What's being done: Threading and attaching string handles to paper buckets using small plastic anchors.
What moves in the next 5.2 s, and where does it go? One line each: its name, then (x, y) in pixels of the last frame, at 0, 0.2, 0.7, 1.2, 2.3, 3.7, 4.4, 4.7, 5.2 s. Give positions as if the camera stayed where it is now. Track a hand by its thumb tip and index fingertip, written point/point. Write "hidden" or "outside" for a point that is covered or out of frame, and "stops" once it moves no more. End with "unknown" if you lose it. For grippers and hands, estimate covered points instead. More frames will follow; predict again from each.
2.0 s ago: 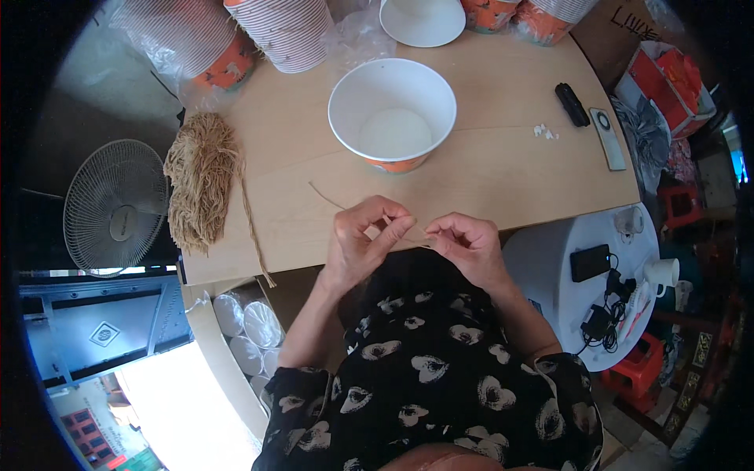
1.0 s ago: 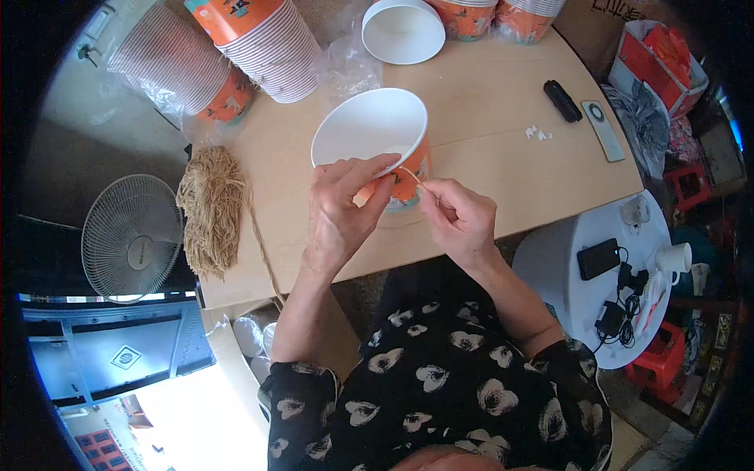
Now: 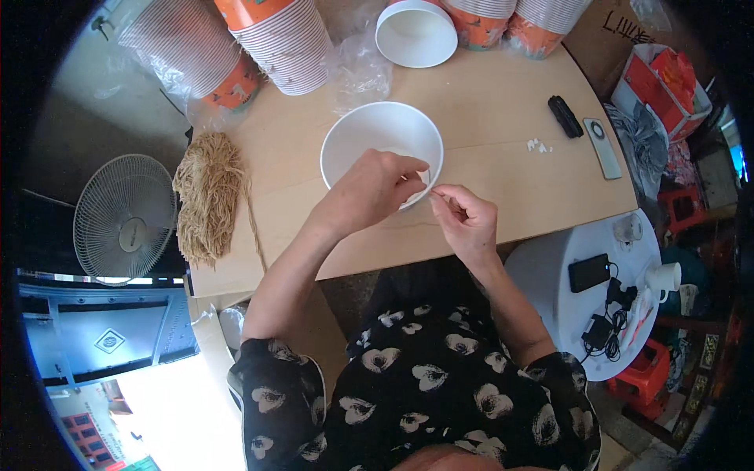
orange paper bucket with white interior: (382, 151) (383, 150) (362, 150) (354, 150) (346, 162) stops
short piece of tan twine: (426, 187) (432, 190) (433, 181) (440, 167) (446, 163) (440, 159) (434, 163) (436, 162) (428, 161)
left hand: (418, 181)/(423, 167) (424, 183)/(426, 180) (439, 169)/(438, 167) (430, 147)/(428, 151) (435, 159)/(438, 165) (424, 174)/(430, 168) (421, 175)/(432, 183) (419, 172)/(425, 173) (418, 172)/(420, 162)
right hand: (434, 198)/(434, 193) (434, 197)/(434, 191) (428, 185)/(428, 177) (457, 156)/(451, 145) (453, 167)/(448, 155) (449, 156)/(446, 146) (440, 157)/(434, 147) (438, 157)/(437, 151) (431, 166)/(429, 163)

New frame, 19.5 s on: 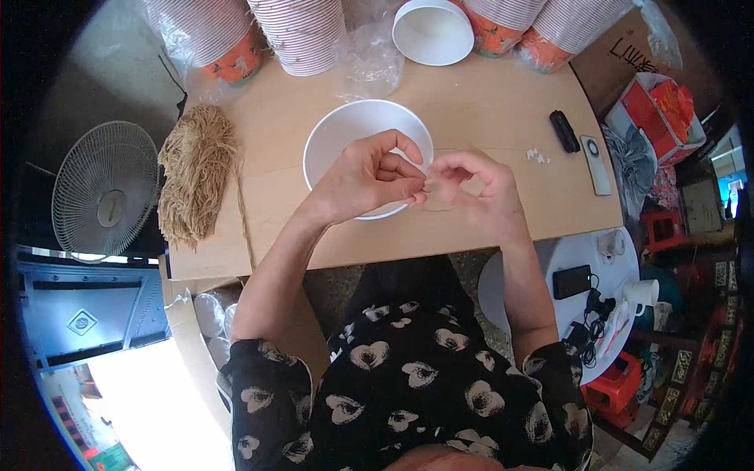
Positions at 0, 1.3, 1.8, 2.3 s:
short piece of tan twine: (428, 184) (435, 183) (432, 187) (440, 199)
left hand: (420, 185)/(420, 167) (420, 196)/(425, 191) (412, 186)/(419, 191) (423, 207)/(425, 202)
right hand: (443, 176)/(439, 167) (447, 183)/(448, 177) (449, 188)/(449, 181) (452, 200)/(456, 194)

